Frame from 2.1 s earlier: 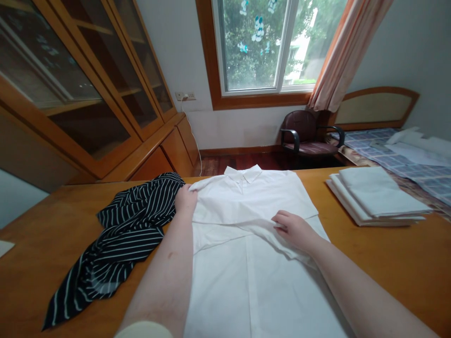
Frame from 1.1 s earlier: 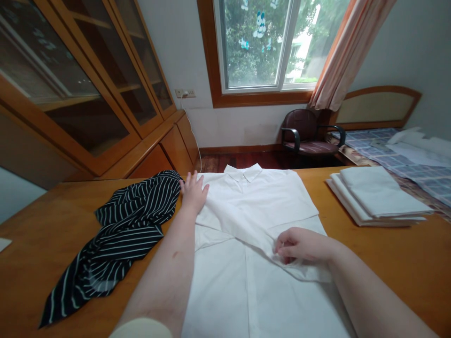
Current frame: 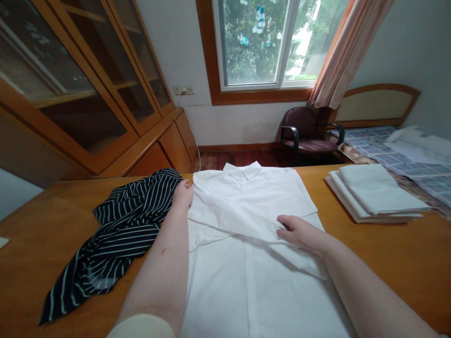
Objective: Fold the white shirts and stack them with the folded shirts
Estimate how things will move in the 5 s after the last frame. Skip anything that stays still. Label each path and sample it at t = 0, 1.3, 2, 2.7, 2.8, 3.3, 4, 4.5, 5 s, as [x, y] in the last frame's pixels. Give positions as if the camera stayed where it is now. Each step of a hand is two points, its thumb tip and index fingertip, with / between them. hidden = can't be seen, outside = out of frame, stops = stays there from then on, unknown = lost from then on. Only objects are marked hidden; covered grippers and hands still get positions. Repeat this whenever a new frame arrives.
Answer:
left hand: [191, 187]/[190, 180] [195, 183]/[197, 183] [203, 188]/[198, 179] [204, 189]/[198, 179] [203, 188]/[197, 180] [204, 189]/[197, 180] [205, 183]/[201, 175] [194, 176]/[194, 177] [192, 175]/[190, 175]
right hand: [279, 231]/[284, 234] [283, 221]/[286, 227] [292, 242]/[302, 248] [275, 243]/[279, 247] [276, 231]/[281, 238] [291, 218]/[296, 223] [286, 213]/[290, 219] [286, 212]/[296, 221] [290, 213]/[295, 219]

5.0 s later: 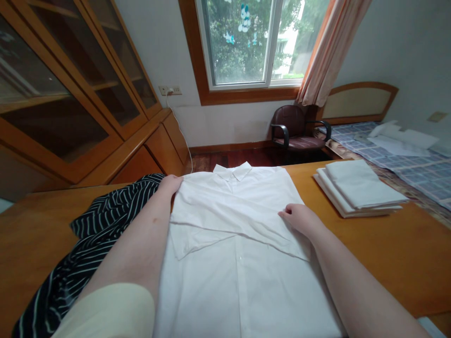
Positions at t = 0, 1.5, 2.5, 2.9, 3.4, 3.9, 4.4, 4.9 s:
left hand: [181, 179]/[179, 179] [174, 211]/[170, 215] [172, 225]/[168, 226] [173, 224]/[168, 225] [170, 220]/[167, 222] [172, 220]/[168, 225] [167, 215]/[167, 224] [170, 222]/[169, 223]

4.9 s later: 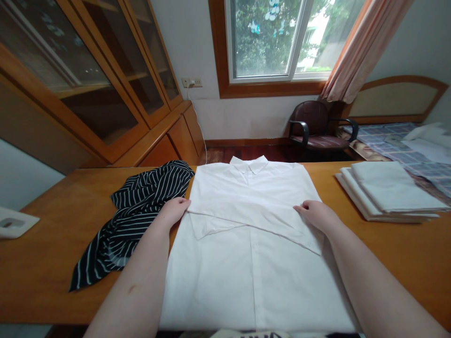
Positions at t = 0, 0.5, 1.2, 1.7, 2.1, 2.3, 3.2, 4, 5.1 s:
left hand: [191, 204]/[189, 205] [191, 207]/[189, 203] [188, 207]/[186, 210] [187, 208]/[187, 208] [188, 200]/[187, 199] [214, 204]/[214, 192] unknown
right hand: [295, 206]/[302, 214] [295, 206]/[302, 214] [295, 206]/[302, 214] [295, 206]/[302, 215] [295, 206]/[302, 214] [295, 206]/[302, 214] [285, 232]/[290, 230] [279, 225]/[288, 230] [289, 229]/[288, 228]

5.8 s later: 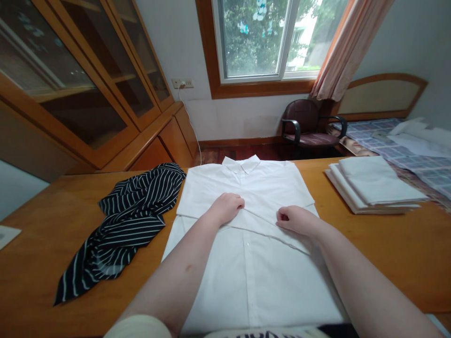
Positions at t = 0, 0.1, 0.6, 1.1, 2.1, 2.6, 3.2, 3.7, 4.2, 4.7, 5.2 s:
left hand: [239, 207]/[242, 209] [237, 206]/[240, 209] [277, 243]/[278, 219] [254, 222]/[243, 202] [248, 211]/[252, 212] [232, 205]/[237, 203] [217, 198]/[217, 198] [240, 206]/[234, 189] [257, 217]/[259, 198] [260, 230]/[268, 213] [250, 214]/[247, 196]

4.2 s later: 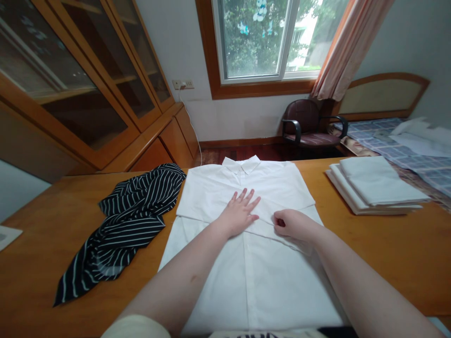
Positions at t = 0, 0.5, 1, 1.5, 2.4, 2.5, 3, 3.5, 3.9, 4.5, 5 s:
left hand: [256, 218]/[259, 199] [260, 231]/[268, 214] [250, 215]/[247, 196] [226, 196]/[222, 185] [215, 190]/[202, 179] [213, 186]/[200, 178] [210, 182]/[197, 172] [208, 181]/[197, 174] [208, 181]/[197, 174] [191, 174]/[188, 163] [185, 174]/[187, 170]
right hand: [279, 228]/[279, 230] [271, 223]/[277, 222] [279, 230]/[283, 225] [281, 231]/[284, 225] [274, 219]/[282, 224] [274, 216]/[282, 223] [281, 199]/[282, 198] [293, 168]/[296, 166] [291, 164]/[292, 164] [290, 167]/[290, 165] [306, 162]/[306, 161]

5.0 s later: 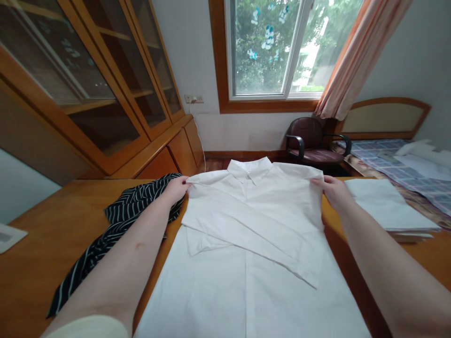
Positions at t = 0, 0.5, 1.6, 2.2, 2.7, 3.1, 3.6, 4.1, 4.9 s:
white collared shirt: [250, 256] [250, 274] [253, 268] [254, 275] stops
left hand: [191, 185]/[193, 181] [187, 229]/[200, 211] [197, 214]/[205, 210] [193, 219]/[196, 211] [189, 199]/[187, 200] [190, 200]/[188, 203] [191, 200]/[189, 203] [193, 202]/[193, 201] [192, 209]/[188, 203]
right hand: [311, 181]/[311, 179] [331, 240]/[317, 228] [334, 211]/[320, 201] [323, 224]/[316, 217] [308, 207]/[310, 212] [316, 202]/[313, 206] [310, 207]/[312, 205] unknown

